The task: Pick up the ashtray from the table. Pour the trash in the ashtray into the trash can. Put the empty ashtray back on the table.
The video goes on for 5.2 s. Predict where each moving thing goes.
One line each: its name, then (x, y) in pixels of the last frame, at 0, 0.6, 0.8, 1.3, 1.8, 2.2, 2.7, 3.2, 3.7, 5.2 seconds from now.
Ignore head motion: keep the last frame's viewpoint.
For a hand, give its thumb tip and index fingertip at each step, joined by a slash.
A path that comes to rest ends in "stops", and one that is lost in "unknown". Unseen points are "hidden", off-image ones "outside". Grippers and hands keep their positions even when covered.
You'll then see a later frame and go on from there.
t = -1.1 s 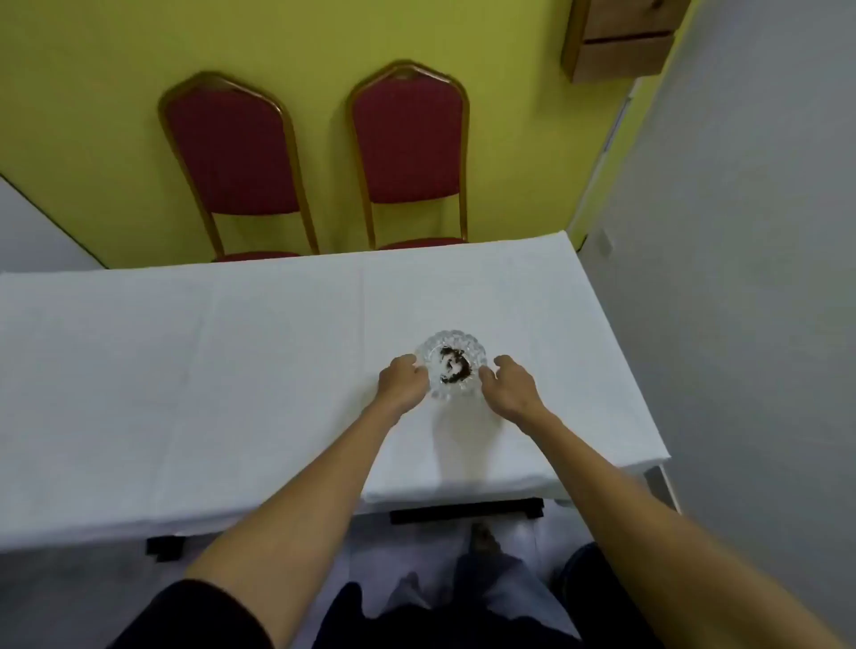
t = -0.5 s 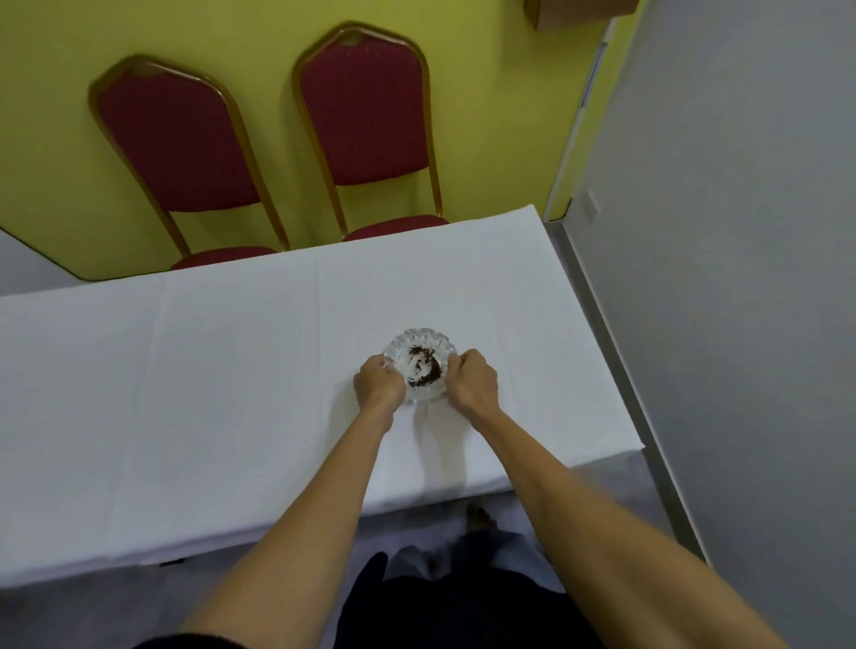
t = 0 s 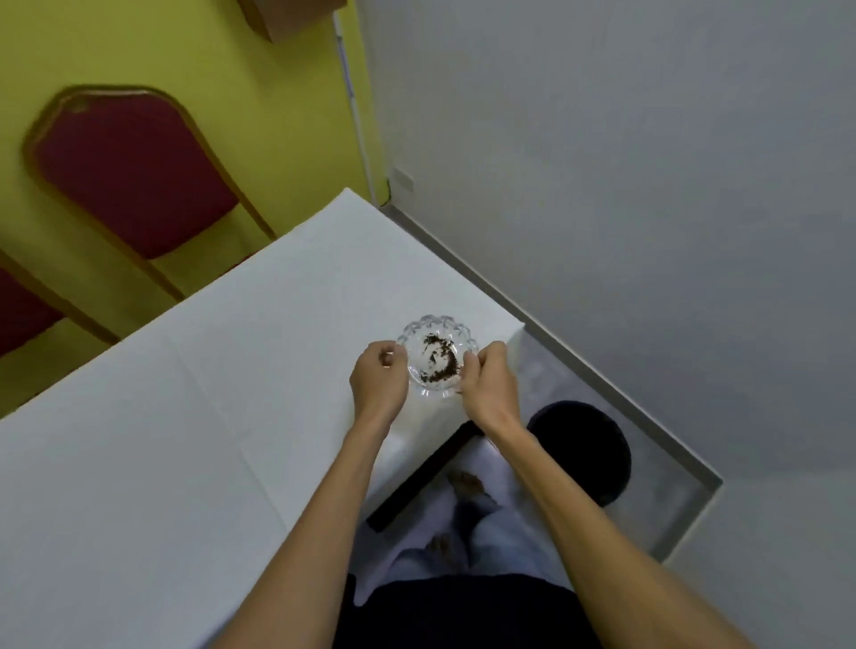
clear glass ashtray: (436, 356) (662, 453) (660, 472) (582, 462) (573, 454) (567, 459) (555, 458) (554, 455) (552, 453) (603, 462)
left hand: (397, 346)/(403, 348) (627, 414)/(623, 441) (632, 434)/(630, 454) (570, 437)/(567, 447) (562, 427)/(556, 436) (547, 432)/(548, 442) (535, 441)/(531, 422) (535, 440)/(534, 422) (535, 442)/(536, 424) (582, 450)/(593, 443)
right hand: (470, 350)/(476, 365) (701, 462)/(693, 473) (701, 473)/(678, 476) (606, 461)/(596, 462) (567, 477)/(580, 462) (574, 469)/(580, 461) (569, 452)/(561, 461) (570, 452)/(563, 461) (567, 450)/(560, 459) (639, 466)/(626, 459)

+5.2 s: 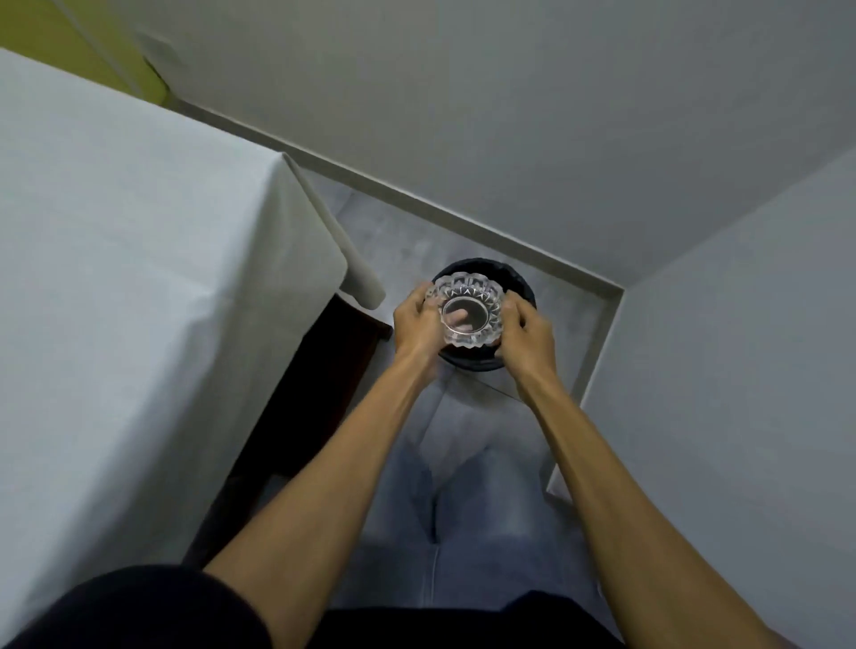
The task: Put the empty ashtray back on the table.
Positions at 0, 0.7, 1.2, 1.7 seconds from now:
clear glass ashtray: (467, 310) (163, 334) outside outside
left hand: (440, 306)/(452, 293) (105, 363)/(107, 334) outside outside
right hand: (506, 297)/(498, 297) (196, 278)/(163, 273) (11, 302)/outside outside

